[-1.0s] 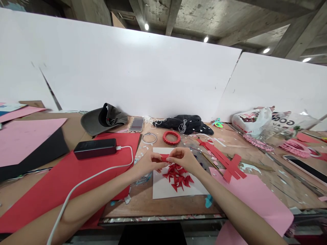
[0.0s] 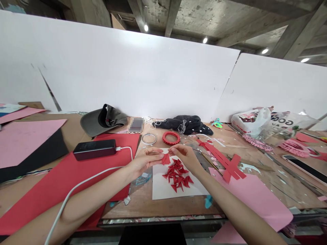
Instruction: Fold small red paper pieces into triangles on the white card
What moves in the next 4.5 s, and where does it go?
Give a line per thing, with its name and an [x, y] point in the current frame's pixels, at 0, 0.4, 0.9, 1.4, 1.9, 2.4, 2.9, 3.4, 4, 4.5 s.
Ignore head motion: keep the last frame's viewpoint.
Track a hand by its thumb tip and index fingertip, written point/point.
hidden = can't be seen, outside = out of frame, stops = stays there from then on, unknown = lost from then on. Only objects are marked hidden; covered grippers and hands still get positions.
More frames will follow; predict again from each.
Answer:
left hand: [164, 157]/[162, 151] [164, 157]/[162, 152] [164, 156]/[162, 152] [164, 156]/[162, 152] [164, 157]/[162, 152] [165, 157]/[163, 153] [163, 157]/[164, 153] [164, 159]/[164, 156] [166, 165]/[166, 160] [166, 162]/[165, 157]
right hand: [172, 151]/[168, 151] [169, 156]/[168, 157] [169, 155]/[168, 157] [171, 155]/[169, 155] [170, 158]/[168, 157] [168, 157]/[167, 157] [170, 157]/[166, 159] [169, 158]/[166, 161] [166, 162]/[167, 159] [166, 160]/[167, 164]

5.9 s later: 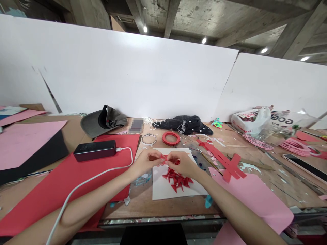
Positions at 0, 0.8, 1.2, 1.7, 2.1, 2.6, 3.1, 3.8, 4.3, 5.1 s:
left hand: [166, 161]/[165, 161] [166, 158]/[168, 159] [166, 158]/[168, 159] [166, 159]/[167, 158] [164, 156]/[165, 156] [166, 160]/[166, 156] [165, 158]/[165, 154] [165, 158]/[165, 154] [166, 159]/[165, 155] [166, 160]/[168, 159]
right hand: [168, 163]/[168, 166] [168, 157]/[168, 162] [169, 157]/[167, 160] [169, 157]/[167, 160] [172, 159]/[165, 159] [168, 156]/[168, 161] [168, 157]/[166, 157] [169, 158]/[168, 157] [168, 157]/[167, 159] [168, 159]/[167, 160]

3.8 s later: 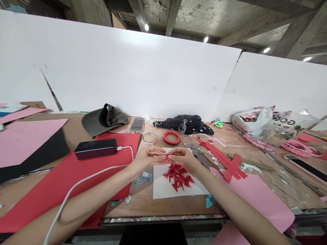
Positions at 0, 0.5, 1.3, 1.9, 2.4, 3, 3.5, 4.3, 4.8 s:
small red paper piece: [167, 157] [167, 157] [166, 157] [166, 156] [165, 155] [166, 157] [167, 157] [172, 151] [175, 148]
left hand: [166, 157]/[166, 153] [167, 158]/[166, 154] [167, 159]/[169, 159] [165, 155]/[169, 153] [166, 155]/[170, 155] [166, 156]/[167, 161] [167, 157]/[168, 160] [166, 158]/[169, 158] [161, 160]/[164, 162]
right hand: [170, 157]/[169, 156] [169, 156]/[168, 158] [169, 158]/[168, 159] [169, 157]/[164, 157] [169, 154]/[168, 157] [169, 153]/[170, 158] [170, 154]/[170, 156] [173, 151]/[171, 155] [178, 145]/[173, 151]

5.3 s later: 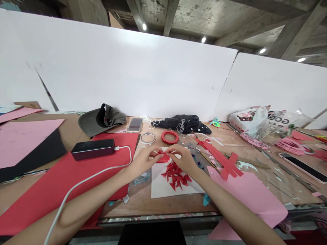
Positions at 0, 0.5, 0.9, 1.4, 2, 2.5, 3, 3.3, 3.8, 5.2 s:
left hand: [162, 154]/[164, 154] [164, 156]/[165, 154] [165, 157]/[166, 157] [164, 157]/[166, 158] [164, 156]/[166, 158] [163, 155]/[165, 152] [164, 162]/[164, 152] [165, 167]/[165, 153] [163, 156]/[162, 154] [162, 153]/[165, 154]
right hand: [170, 154]/[165, 154] [168, 153]/[165, 153] [167, 156]/[165, 157] [166, 156]/[165, 159] [166, 156]/[166, 151] [170, 156]/[162, 155] [168, 155]/[163, 155] [166, 159]/[164, 162] [166, 158]/[163, 155] [170, 157]/[163, 157]

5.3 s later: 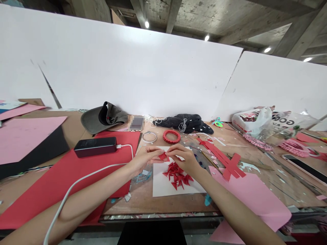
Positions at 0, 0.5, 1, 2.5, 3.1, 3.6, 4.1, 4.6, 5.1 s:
small red paper piece: [163, 156] [164, 157] [168, 162] [166, 154] [166, 156] [166, 156] [165, 156] [166, 158] [166, 155]
left hand: [164, 151]/[167, 153] [166, 153]/[167, 156] [168, 163]/[169, 164] [168, 158]/[169, 159] [165, 155]/[165, 151] [164, 153]/[164, 150] [163, 153]/[164, 149] [165, 158]/[165, 153] [168, 162]/[168, 158]

